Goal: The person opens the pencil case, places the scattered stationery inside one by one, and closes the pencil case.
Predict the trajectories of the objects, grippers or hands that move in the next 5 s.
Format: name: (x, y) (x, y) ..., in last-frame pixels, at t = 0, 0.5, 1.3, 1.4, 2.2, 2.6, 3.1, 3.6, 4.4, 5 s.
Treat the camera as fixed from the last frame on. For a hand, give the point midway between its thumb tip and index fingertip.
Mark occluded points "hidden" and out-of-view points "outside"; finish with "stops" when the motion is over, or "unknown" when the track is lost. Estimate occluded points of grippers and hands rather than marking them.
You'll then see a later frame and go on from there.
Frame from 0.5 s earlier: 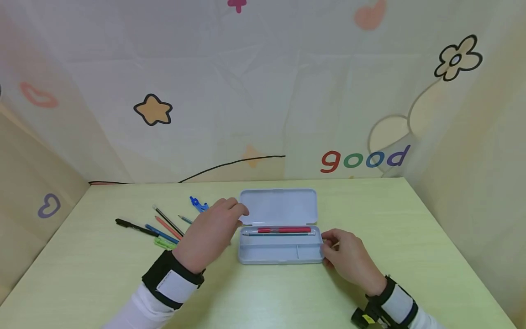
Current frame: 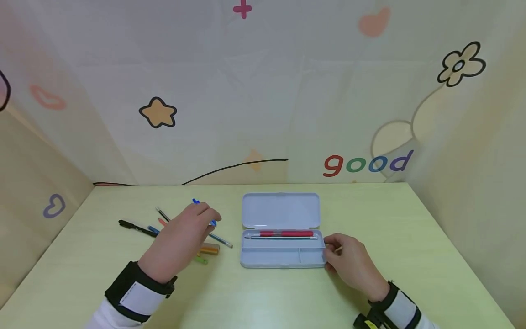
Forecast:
light green pen: (200, 260) (200, 260) (200, 260) (200, 260) (180, 254) (183, 255) (189, 250) (201, 246) (222, 241) (236, 239)
left hand: (223, 223) (190, 232) (179, 242) (180, 243) (179, 247) (180, 246) (184, 245) (195, 242) (210, 238) (224, 235)

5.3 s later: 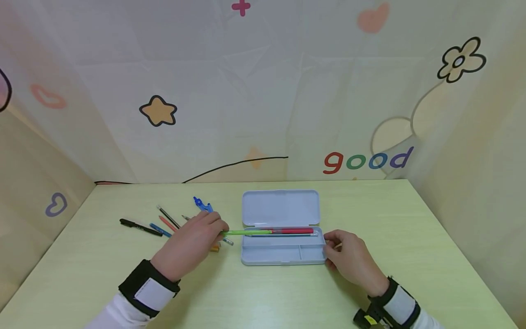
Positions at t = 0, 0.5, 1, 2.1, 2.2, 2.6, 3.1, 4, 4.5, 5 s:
light green pen: (243, 232) (257, 232) (269, 232) (283, 236) (283, 236) (284, 238) stops
left hand: (232, 230) (245, 229) (255, 230) (273, 233) (274, 234) stops

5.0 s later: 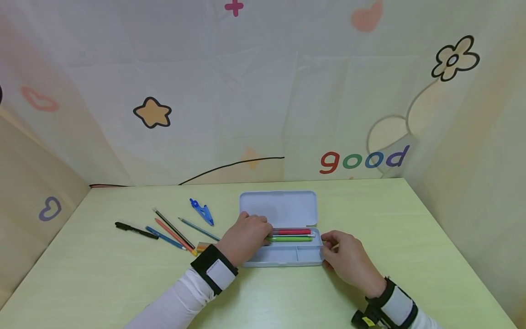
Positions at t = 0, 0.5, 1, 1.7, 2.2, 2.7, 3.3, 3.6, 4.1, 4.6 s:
left hand: (273, 237) (271, 235) (262, 229) (227, 221) (196, 219) (164, 219) (149, 226) (149, 229) stops

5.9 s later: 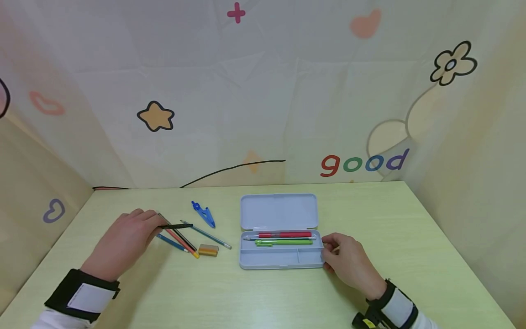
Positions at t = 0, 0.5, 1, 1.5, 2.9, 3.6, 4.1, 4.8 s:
black pen: (168, 227) (183, 224) (201, 222) (217, 224) (259, 227) (273, 229) (280, 232) (286, 238)
left hand: (176, 226) (188, 224) (203, 225) (218, 225) (255, 226) (268, 227) (276, 230) (284, 235)

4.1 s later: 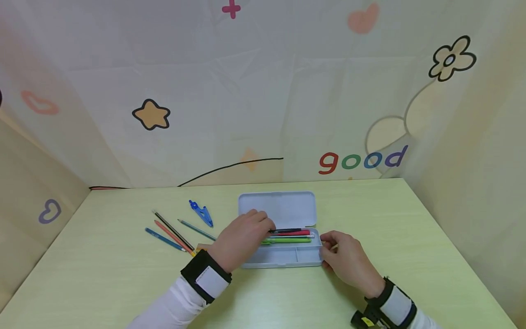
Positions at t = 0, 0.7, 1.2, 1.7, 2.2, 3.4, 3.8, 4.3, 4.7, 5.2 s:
black pen: (278, 231) (284, 236) (290, 238) (289, 242) (288, 243) stops
left hand: (274, 228) (282, 234) (286, 235) (287, 238) (288, 239) (287, 236) (280, 232) (269, 226) (258, 224) (233, 223)

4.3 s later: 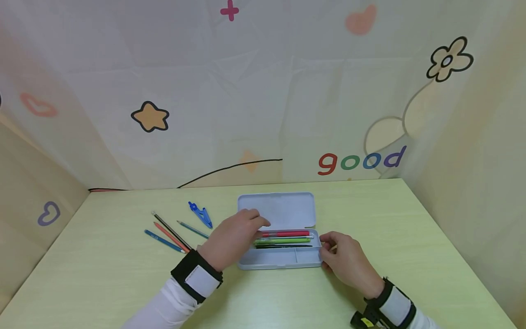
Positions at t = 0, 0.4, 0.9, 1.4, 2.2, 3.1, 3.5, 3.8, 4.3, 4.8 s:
blue pencil: (165, 242) (165, 242) (165, 242) (165, 242) (165, 242) (161, 247) (161, 246) (163, 247) (169, 246) (179, 245)
left hand: (268, 227) (257, 225) (233, 224) (199, 226) (172, 234) (171, 239) (170, 238) (170, 239) (177, 239) (185, 239)

